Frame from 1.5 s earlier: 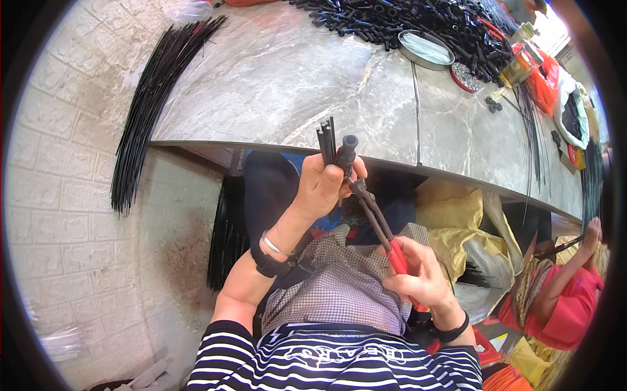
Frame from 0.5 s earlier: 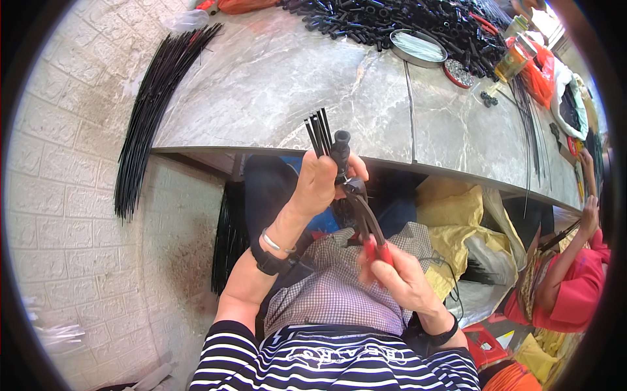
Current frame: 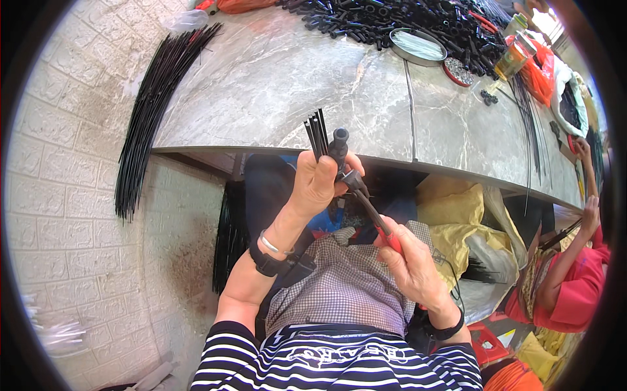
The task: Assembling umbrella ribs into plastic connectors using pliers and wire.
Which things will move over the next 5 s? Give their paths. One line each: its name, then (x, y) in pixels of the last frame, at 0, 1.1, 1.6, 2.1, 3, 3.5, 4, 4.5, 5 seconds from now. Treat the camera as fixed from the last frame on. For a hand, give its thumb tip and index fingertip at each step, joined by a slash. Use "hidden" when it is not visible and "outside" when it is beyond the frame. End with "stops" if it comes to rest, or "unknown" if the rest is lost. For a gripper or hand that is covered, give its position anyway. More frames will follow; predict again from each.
red-handled pliers: (378, 220) (374, 224) (442, 131) stops
black umbrella rib bundle with plastic connector: (329, 164) (319, 156) (305, 147) (315, 140) (312, 168) (304, 178) (302, 176) (313, 174) (310, 176)
left hand: (323, 160)/(358, 176) (320, 148)/(345, 157) (285, 138)/(323, 153) (300, 136)/(335, 156) (292, 167)/(334, 173) (287, 191)/(337, 149) (292, 191)/(331, 151) (306, 185)/(343, 152) (311, 190)/(338, 156)
right hand: (381, 253)/(382, 218) (383, 253)/(376, 247) (445, 159)/(450, 134) (463, 82)/(463, 83) (483, 113)/(474, 107) (352, 187)/(352, 178) (327, 189)/(322, 181) (339, 188)/(336, 186) (335, 188)/(332, 180)

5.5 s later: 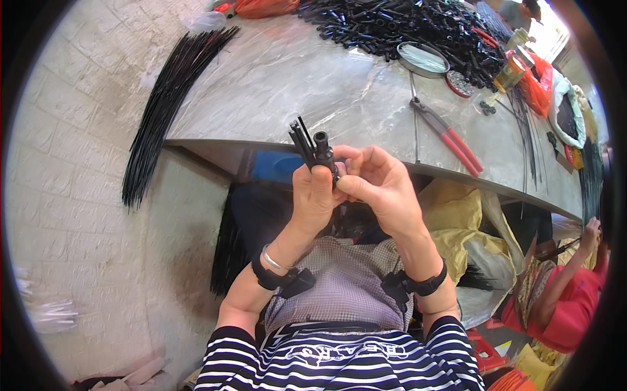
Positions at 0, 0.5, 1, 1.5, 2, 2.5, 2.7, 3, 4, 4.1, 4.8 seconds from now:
red-handled pliers: (445, 135) (435, 123) (369, 215) (372, 221) (380, 220) (369, 213) (383, 182) (453, 135) (464, 147) stops
black umbrella rib bundle with plastic connector: (321, 166) (319, 154) (315, 155) (316, 167) (317, 166) (318, 163) (306, 151) (235, 174) (441, 175) (478, 162) (391, 154)
left hand: (317, 172)/(352, 152) (311, 147)/(334, 154) (294, 146)/(342, 154) (298, 165)/(343, 170) (301, 159)/(345, 163) (306, 148)/(350, 163) (293, 137)/(335, 139) (160, 126)/(196, 120) (264, 188)/(325, 181) (363, 284)/(372, 276) (381, 151)/(413, 114)
right hand: (341, 178)/(351, 170) (437, 145)/(447, 129) (386, 229)/(367, 223) (390, 231)/(379, 243) (400, 230)/(378, 227) (371, 241)/(373, 241) (396, 210)/(392, 191) (461, 155)/(466, 140) (528, 163)/(515, 152) (535, 134)/(522, 122) (370, 172)/(369, 173)

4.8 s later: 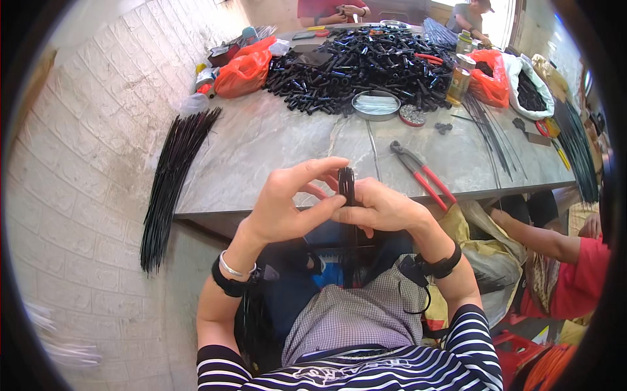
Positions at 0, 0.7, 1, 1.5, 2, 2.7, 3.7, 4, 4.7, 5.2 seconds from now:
black umbrella rib bundle with plastic connector: (348, 200) (351, 200) (351, 200) (355, 199) (362, 199) (371, 205) (371, 216) (374, 218) (374, 222) (377, 224)
thin silver wire: hidden hidden (331, 191) (338, 179) (346, 176) (359, 184) (353, 190) (356, 192) (353, 199) (356, 200)
left hand: (337, 200)/(351, 166) (339, 180)/(338, 183) (343, 179)/(348, 165) (351, 190)/(350, 161) (357, 183)/(353, 170) (376, 198)/(366, 180) (370, 196)/(364, 169) (373, 207)/(378, 170) (374, 216)/(380, 177) (375, 212)/(382, 176)
right hand: (336, 218)/(339, 219) (342, 203)/(352, 205) (340, 208)/(349, 210) (343, 211)/(349, 206) (348, 209)/(354, 202) (355, 214)/(358, 206) (381, 193)/(370, 209) (375, 199)/(367, 207) (379, 204)/(371, 205) (387, 205)/(380, 200)

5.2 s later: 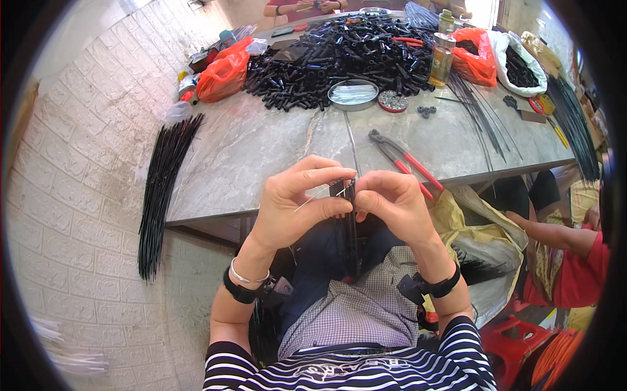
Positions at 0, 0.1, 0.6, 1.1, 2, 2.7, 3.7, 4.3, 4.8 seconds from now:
thin silver wire: (323, 196) (324, 196) (323, 198) (328, 194) (327, 187) (333, 185) (332, 186) (332, 183) (326, 180)
left hand: (345, 207)/(348, 169) (346, 208)/(348, 169) (346, 208)/(348, 167) (350, 202)/(345, 171) (349, 195)/(343, 178) (345, 195)/(336, 186) (354, 191)/(350, 161) (347, 190)/(343, 177) (351, 189)/(350, 163)
right hand: (358, 199)/(351, 193) (357, 199)/(350, 194) (355, 195)/(345, 194) (362, 212)/(356, 187) (355, 203)/(357, 191) (356, 200)/(358, 188) (355, 200)/(358, 190) (359, 195)/(360, 187) (353, 194)/(355, 187)

